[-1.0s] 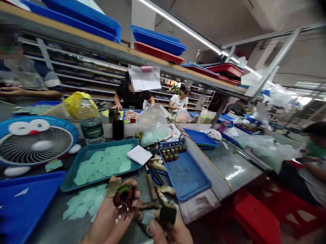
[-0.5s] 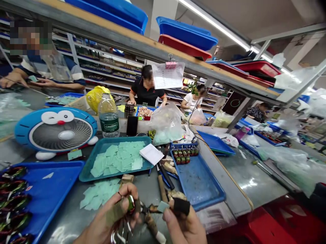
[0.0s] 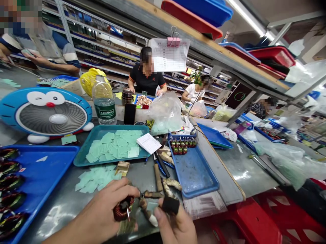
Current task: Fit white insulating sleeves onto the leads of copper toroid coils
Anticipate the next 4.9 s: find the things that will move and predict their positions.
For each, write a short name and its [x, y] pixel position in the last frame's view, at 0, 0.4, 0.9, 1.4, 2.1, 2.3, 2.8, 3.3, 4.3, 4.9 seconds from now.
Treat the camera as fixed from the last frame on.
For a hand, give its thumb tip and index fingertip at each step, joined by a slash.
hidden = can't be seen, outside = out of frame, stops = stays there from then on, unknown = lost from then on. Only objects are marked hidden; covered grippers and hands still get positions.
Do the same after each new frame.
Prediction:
copper toroid coil: [123, 208] [126, 216] [125, 211] [124, 212] [122, 218] [121, 220] [119, 223] [117, 222] [111, 238] [111, 237]
left hand: [138, 222]/[138, 201] [134, 220]/[134, 212] [124, 210]/[133, 205] [116, 217]/[130, 210] [116, 224]/[126, 217] [116, 227]/[125, 219] [108, 226]/[122, 220] [115, 222]/[122, 220] outside/[118, 233] outside/[118, 236]
right hand: [156, 208]/[156, 203] [144, 219]/[134, 216] [146, 220]/[137, 215] [140, 221]/[131, 211] [143, 220]/[124, 224] [140, 223]/[121, 229] [135, 220]/[119, 225] [122, 233]/[118, 217] [111, 242]/[116, 212] [110, 243]/[116, 212]

